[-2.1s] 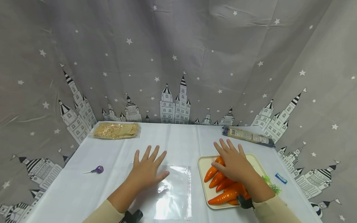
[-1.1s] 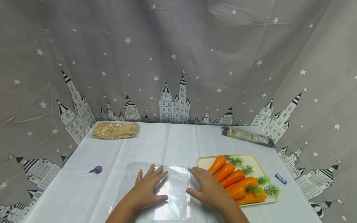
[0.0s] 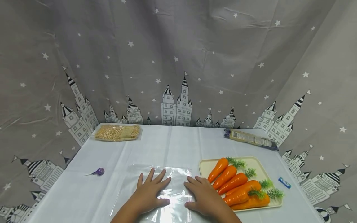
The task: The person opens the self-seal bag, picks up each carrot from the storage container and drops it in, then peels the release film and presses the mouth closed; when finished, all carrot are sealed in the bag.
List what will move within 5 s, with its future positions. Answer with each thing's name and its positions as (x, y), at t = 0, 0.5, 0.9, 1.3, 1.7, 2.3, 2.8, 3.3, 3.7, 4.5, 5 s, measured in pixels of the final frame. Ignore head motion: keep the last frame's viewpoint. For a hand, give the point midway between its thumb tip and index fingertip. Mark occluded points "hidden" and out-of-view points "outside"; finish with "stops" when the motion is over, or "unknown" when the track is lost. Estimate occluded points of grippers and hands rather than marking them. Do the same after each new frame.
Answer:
orange carrot with green top: (240, 195) (240, 195) (240, 195) (240, 195) (240, 195) (240, 195) (240, 195) (232, 208) (231, 206) (224, 210) (221, 210)

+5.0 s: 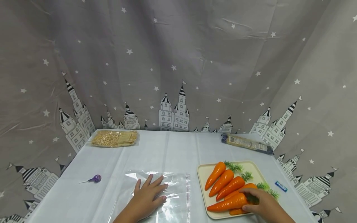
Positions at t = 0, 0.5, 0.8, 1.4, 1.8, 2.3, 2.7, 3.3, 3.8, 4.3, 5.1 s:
orange carrot with green top: (230, 203) (229, 199) (227, 196) (214, 192) (205, 191) (196, 191) (189, 192) (181, 194) (174, 197) (170, 197) (167, 201)
right hand: (232, 199) (232, 197) (230, 194) (216, 190) (207, 189) (197, 188) (191, 189) (181, 191) (176, 193) (171, 194) (167, 201)

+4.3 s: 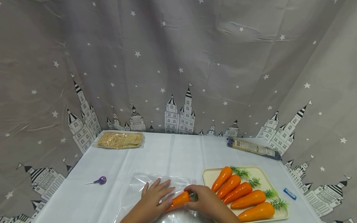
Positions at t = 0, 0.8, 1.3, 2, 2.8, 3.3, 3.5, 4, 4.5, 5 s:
orange carrot with green top: (177, 201) (173, 206) (172, 208) (171, 209) (171, 206) stops
right hand: (176, 197) (172, 204) (170, 207) (173, 207) (200, 197) (230, 199) (238, 199) (250, 197) (255, 203) (258, 207)

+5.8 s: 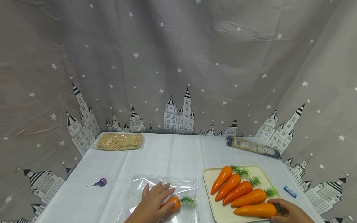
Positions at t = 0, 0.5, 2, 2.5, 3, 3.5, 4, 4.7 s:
orange carrot with green top: (258, 211) (257, 207) (229, 188) (218, 189) (206, 191) (198, 189) (189, 189) (181, 188)
right hand: (260, 209) (259, 205) (232, 188) (221, 189) (209, 189) (199, 187) (192, 187) (181, 186)

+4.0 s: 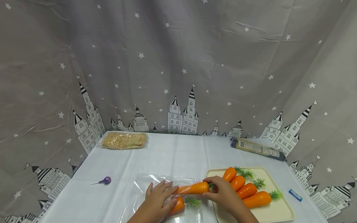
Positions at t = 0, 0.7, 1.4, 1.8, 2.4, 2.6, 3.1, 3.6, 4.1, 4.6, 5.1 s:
orange carrot with green top: (193, 189) (185, 188) (180, 188) (175, 191) (167, 194) (166, 194) (165, 194) stops
right hand: (195, 187) (185, 187) (179, 188) (175, 190) (171, 191) (170, 191) (171, 191) (177, 186) (185, 195) outside (179, 213)

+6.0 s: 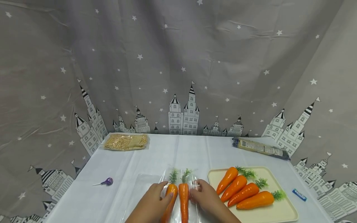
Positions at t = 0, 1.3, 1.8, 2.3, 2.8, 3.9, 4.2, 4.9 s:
clear self-seal bag: (177, 202) (176, 196) (180, 190) (182, 183) (182, 178) (182, 172) stops
orange carrot with green top: (184, 201) (183, 198) (188, 195) (189, 189) (190, 183) (190, 180) (192, 183) (191, 183)
orange carrot with green top: (170, 200) (169, 199) (174, 195) (176, 188) (176, 183) (176, 179) (177, 182) (176, 179)
left hand: (165, 186) (154, 178) (154, 173) (154, 171) (153, 169) (152, 162) (153, 165) (162, 144)
right hand: (184, 186) (190, 183) (196, 176) (199, 172) (199, 169) (201, 161) (200, 163) (199, 167)

